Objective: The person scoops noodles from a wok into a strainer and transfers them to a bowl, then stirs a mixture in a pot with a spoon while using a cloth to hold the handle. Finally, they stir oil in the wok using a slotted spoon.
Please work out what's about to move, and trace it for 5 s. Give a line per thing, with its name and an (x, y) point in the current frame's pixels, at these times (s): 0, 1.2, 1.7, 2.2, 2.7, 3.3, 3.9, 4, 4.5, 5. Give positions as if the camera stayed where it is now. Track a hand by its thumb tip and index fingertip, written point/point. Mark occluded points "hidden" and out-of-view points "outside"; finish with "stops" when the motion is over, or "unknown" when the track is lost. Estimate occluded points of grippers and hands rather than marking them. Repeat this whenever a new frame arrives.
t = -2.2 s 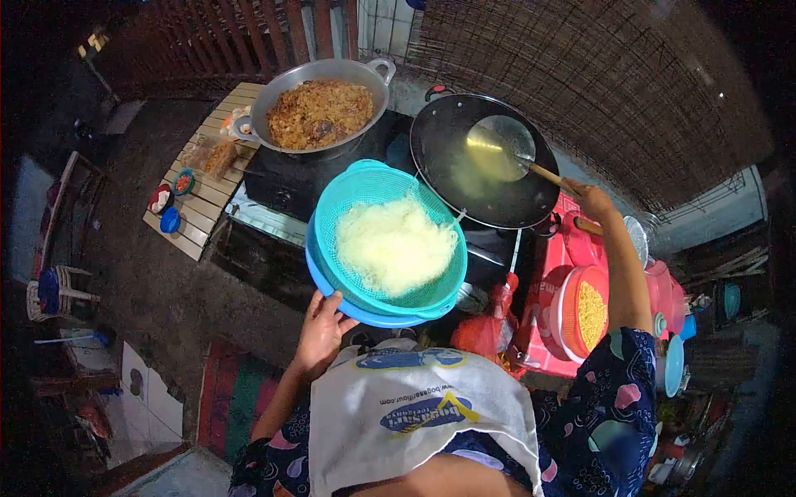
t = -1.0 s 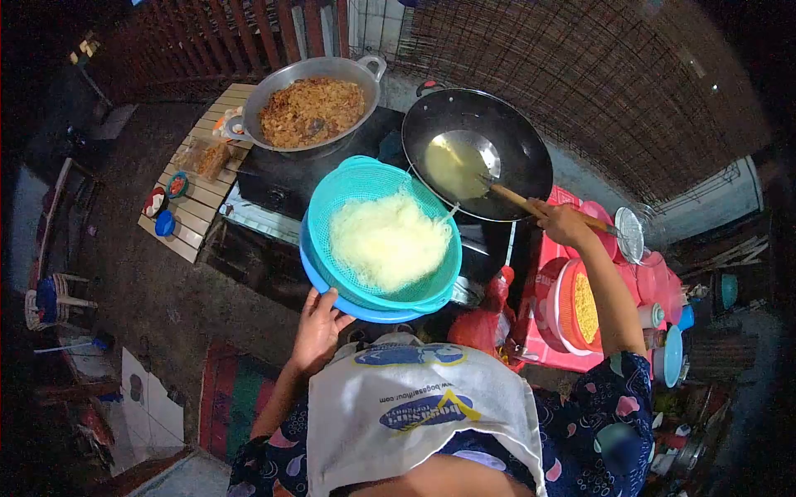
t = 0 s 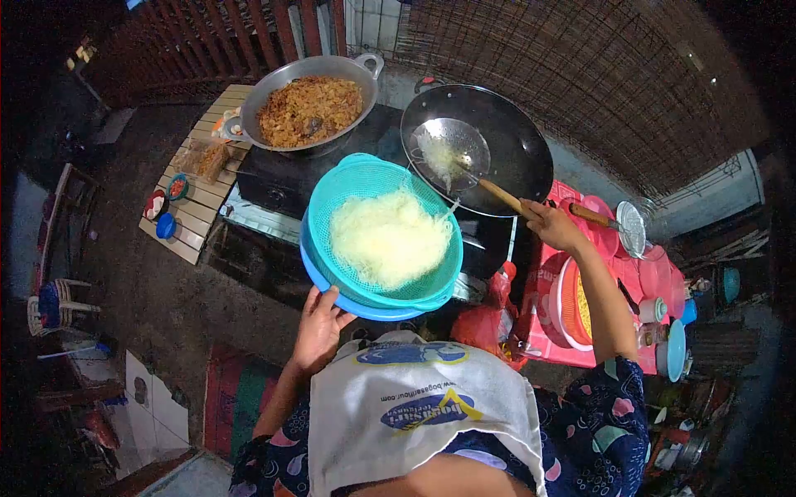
metal slotted skimmer with wooden handle: (470, 174) (502, 165) (501, 153) (540, 143) (531, 172) (504, 183) (482, 180) stops
right hand: (531, 224)/(524, 200) (574, 240)/(566, 207) (581, 244)/(575, 209) (592, 199)/(587, 170) (586, 213)/(574, 191) (560, 226)/(550, 203) (538, 226)/(529, 204) (537, 226)/(529, 202) (540, 237)/(534, 211) (545, 243)/(539, 216)

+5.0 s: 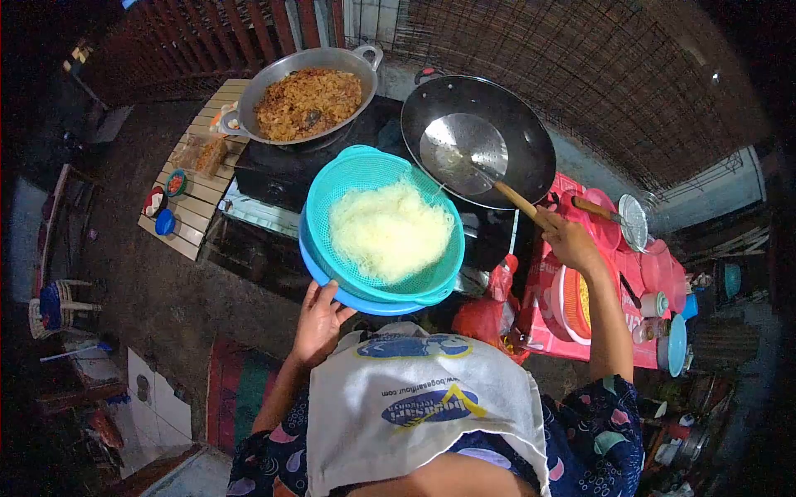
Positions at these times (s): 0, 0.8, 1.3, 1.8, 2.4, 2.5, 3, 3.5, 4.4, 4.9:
metal slotted skimmer with wooden handle: (483, 174) (488, 174) (425, 197) (519, 126) (537, 119) (534, 119) (523, 112) (507, 100) (504, 123) (509, 143)
right hand: (548, 236)/(542, 209) (554, 245)/(549, 215) (551, 264)/(532, 243) (585, 216)/(580, 181) (595, 181)/(583, 150) (590, 180)/(579, 150) (593, 163)/(578, 138) (585, 129)/(564, 111) (583, 144)/(560, 129) (586, 171)/(564, 153)

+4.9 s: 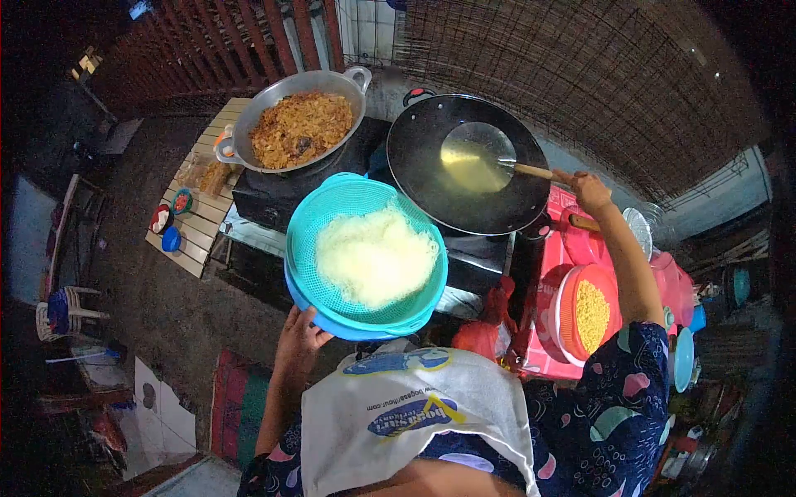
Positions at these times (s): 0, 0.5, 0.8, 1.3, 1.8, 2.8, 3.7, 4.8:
metal slotted skimmer with wooden handle: (500, 163) (492, 176) (479, 183) (471, 190) (465, 192) (469, 189) (441, 171) (535, 185)
right hand: (581, 188)/(558, 170) (566, 213)/(548, 187) (553, 221)/(536, 197) (541, 233)/(529, 208) (539, 240)/(527, 215) (547, 246)/(537, 219) (538, 262)/(526, 236) (580, 194)/(585, 194)

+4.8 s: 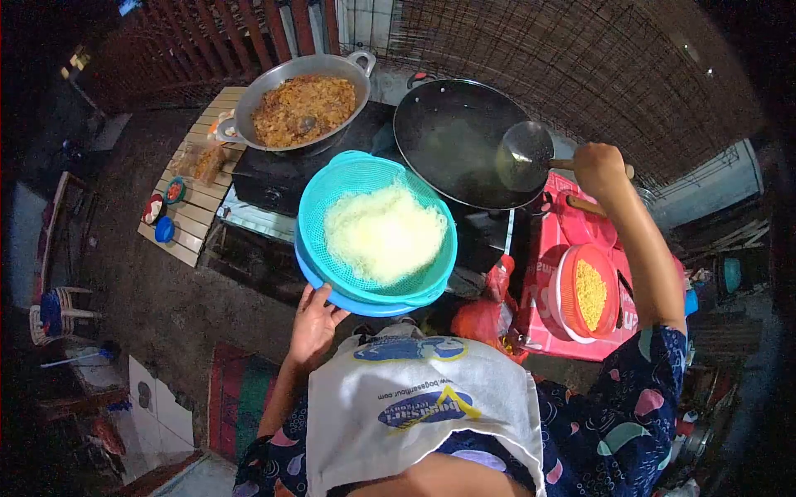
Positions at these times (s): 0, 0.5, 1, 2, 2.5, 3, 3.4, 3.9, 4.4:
metal slotted skimmer with wooden handle: (540, 162) (521, 177) (489, 169) (469, 161) (464, 166) (470, 169) (475, 158) (434, 167) (475, 157)
right hand: (583, 170)/(586, 170) (580, 183)/(577, 177) (550, 198)/(542, 191) (531, 203)/(519, 180) (532, 216)/(522, 191) (541, 228)/(532, 201) (550, 231)/(541, 202) (553, 235)/(537, 214) (532, 204)/(525, 184)

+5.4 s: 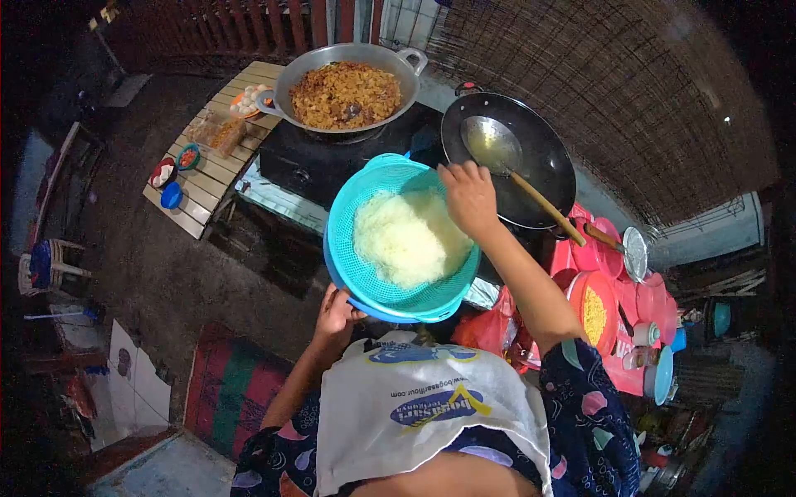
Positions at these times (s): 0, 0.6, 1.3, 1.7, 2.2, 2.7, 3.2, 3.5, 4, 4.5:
teal plastic colander with white noodles: (403, 236) (405, 233) (388, 241) (382, 259) (372, 258) (403, 220) (479, 170) (515, 158) (553, 140) (567, 168)
blue plastic basin: (371, 309) (370, 304) (335, 297) (318, 293) (304, 294) (355, 284) (426, 268) (464, 231) (488, 115) (562, 96)
left hand: (350, 286)/(355, 276) (349, 281)/(359, 273) (355, 319)/(344, 291) (341, 322)/(340, 306) (329, 319)/(329, 306) (328, 287)/(334, 265) (381, 203)/(391, 189) (431, 172)/(440, 162) (488, 111)/(483, 110) (535, 129)/(541, 115)
right hand: (450, 188)/(445, 177) (472, 249)/(481, 223) (438, 204)/(446, 183) (446, 233)/(448, 216) (442, 229)/(443, 213) (486, 182)/(495, 167) (560, 144)/(559, 137) (582, 145)/(579, 140) (610, 162)/(609, 157) (607, 191)/(604, 185)

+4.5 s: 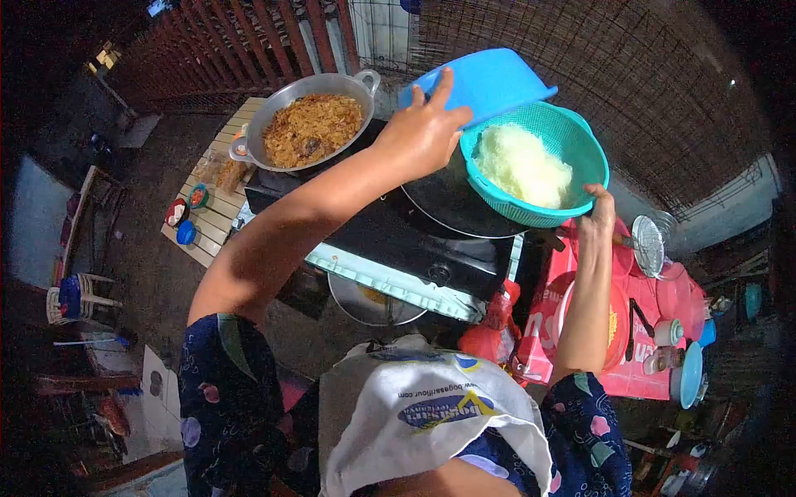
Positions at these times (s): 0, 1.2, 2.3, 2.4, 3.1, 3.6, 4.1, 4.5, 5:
teal plastic colander with white noodles: (535, 164) (493, 171) (577, 422) (601, 410) (659, 360) (651, 340) stops
blue plastic basin: (479, 87) (488, 270) (551, 478) (577, 468) (640, 403) (635, 376) (630, 371) stops
black kitchen tongs: (639, 319) (639, 319) (639, 319) (639, 319) (634, 417) (634, 421) (645, 424) (620, 412) (590, 449)
left hand: (454, 134)/(459, 116) (414, 225)/(415, 203) (509, 439)/(516, 422) (541, 430)/(547, 414) (633, 374)/(634, 366) (632, 359)/(630, 352) (627, 416)/(631, 379) (627, 423)/(633, 411) (580, 454)/(593, 441)
right hand: (585, 183)/(583, 176) (567, 203)/(565, 190) (605, 403)/(608, 398) (617, 389)/(621, 383) (627, 424)/(630, 419) (627, 444)/(628, 443) (645, 449)/(639, 445) (610, 440)/(615, 431) (607, 460)/(611, 453)

